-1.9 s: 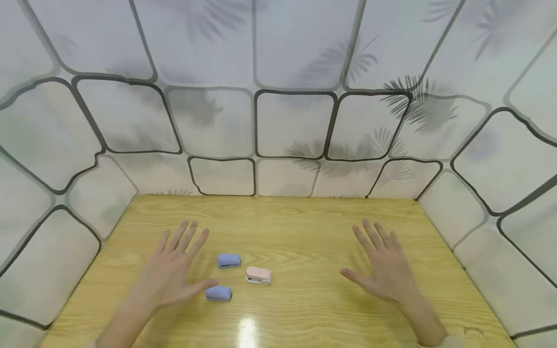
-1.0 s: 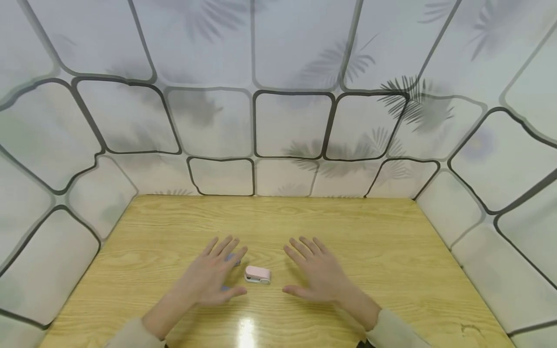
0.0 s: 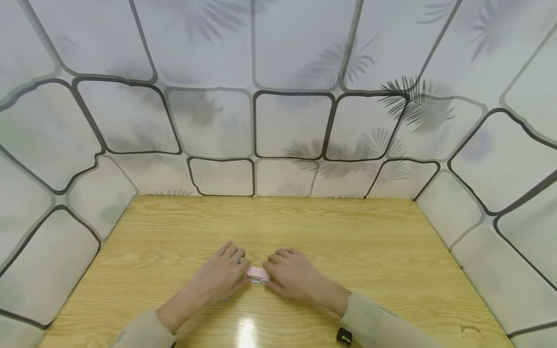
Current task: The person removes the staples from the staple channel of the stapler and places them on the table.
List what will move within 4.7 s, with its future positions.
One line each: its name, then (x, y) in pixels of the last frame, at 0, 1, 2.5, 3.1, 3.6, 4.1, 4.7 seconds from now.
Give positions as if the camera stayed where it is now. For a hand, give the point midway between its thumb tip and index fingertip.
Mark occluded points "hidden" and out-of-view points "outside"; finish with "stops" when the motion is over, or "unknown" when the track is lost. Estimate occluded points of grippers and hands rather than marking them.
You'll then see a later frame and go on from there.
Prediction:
pink mini stapler: (258, 275) (278, 274) (328, 259) stops
left hand: (247, 274) (268, 273) (320, 258) (318, 264) stops
right hand: (265, 276) (288, 275) (335, 256) (332, 257) stops

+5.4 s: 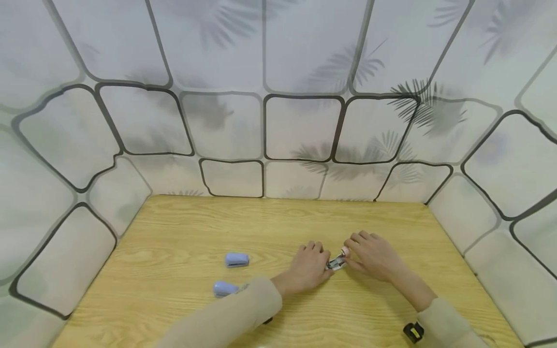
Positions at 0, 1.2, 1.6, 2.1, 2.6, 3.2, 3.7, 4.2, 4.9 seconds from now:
pink mini stapler: (338, 260) (350, 254) stops
left hand: (328, 268) (337, 262) stops
right hand: (345, 253) (361, 246) (361, 244) (364, 243) (359, 244) (346, 256) (344, 257) (343, 258) (348, 257)

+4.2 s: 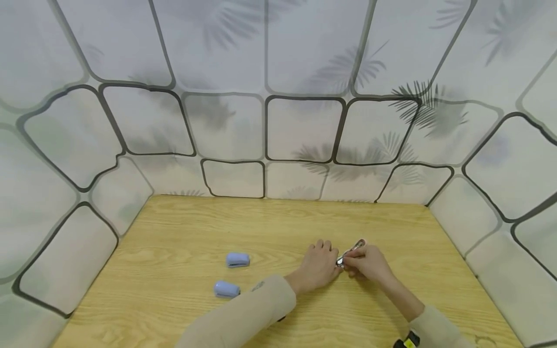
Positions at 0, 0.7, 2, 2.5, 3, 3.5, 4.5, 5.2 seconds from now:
small strip of staples: (340, 262) (346, 260) (362, 276) stops
left hand: (337, 263) (337, 263) (337, 264) (337, 264) (331, 265) (303, 260) (234, 254) (240, 260)
right hand: (343, 259) (349, 258) (365, 275) (365, 275) (364, 267) (345, 262) (285, 257) (267, 259)

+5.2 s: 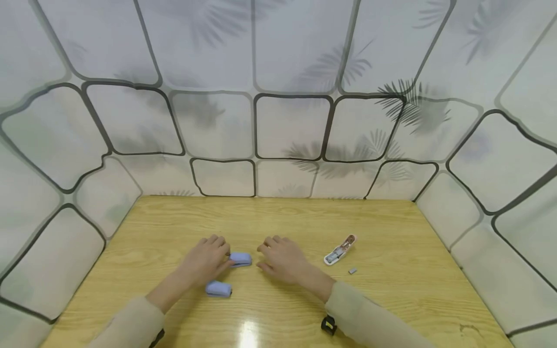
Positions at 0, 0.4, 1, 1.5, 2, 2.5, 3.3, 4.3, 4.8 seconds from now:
blue mini stapler: (240, 259) (249, 261) (260, 264) (273, 265) (281, 265) (279, 266) (280, 265) (282, 264) (285, 262)
left hand: (231, 259) (241, 262) (254, 267) (265, 269) (273, 269) stops
right hand: (258, 257) (257, 260) (267, 263) (278, 263) (284, 262) (281, 264) (281, 264) (284, 261) (291, 254)

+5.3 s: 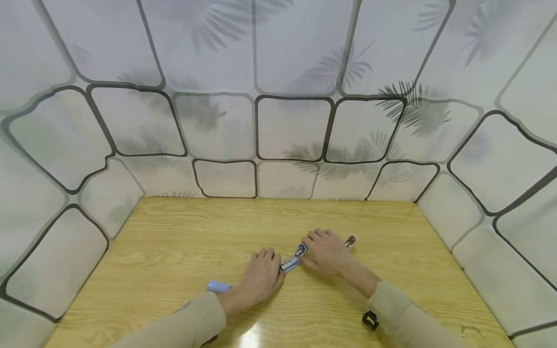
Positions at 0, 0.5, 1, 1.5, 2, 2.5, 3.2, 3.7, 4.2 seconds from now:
small strip of staples: hidden hidden hidden hidden hidden hidden (286, 262) (287, 262) (298, 263)
right hand: (302, 251) (309, 248) (308, 242) (306, 243) (301, 250) (291, 258) (288, 260) (289, 260) (299, 261)

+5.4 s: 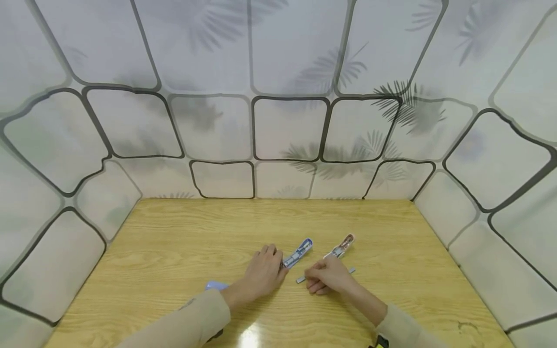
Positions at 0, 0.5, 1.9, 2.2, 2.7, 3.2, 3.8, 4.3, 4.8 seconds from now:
blue mini stapler: (216, 287) hidden (218, 288) (221, 287) (229, 280) (237, 269) (243, 265) stops
left hand: (283, 268) (265, 268) (212, 289) (216, 288) (223, 284) (231, 272) (236, 270) stops
right hand: (304, 274) (289, 269) (226, 290) (230, 286) (237, 276) (244, 264) (250, 260) (243, 264) (243, 264)

